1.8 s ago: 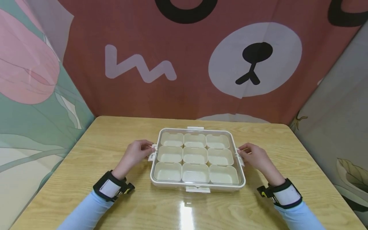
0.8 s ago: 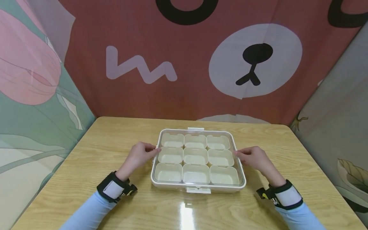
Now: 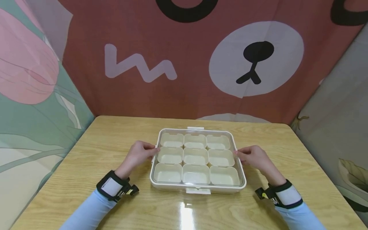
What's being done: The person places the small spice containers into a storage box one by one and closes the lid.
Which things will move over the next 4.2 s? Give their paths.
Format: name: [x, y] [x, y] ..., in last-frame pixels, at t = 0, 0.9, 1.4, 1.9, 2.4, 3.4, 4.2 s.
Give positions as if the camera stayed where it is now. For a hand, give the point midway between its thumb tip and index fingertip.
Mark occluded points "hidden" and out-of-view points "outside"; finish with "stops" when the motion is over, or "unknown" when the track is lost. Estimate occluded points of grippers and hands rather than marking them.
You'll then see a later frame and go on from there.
left hand: [159, 150] [159, 150] [159, 150] [161, 150] [184, 171] [202, 189] [201, 189]
right hand: [238, 153] [238, 154] [237, 154] [240, 147] [218, 132] [198, 133] [198, 133]

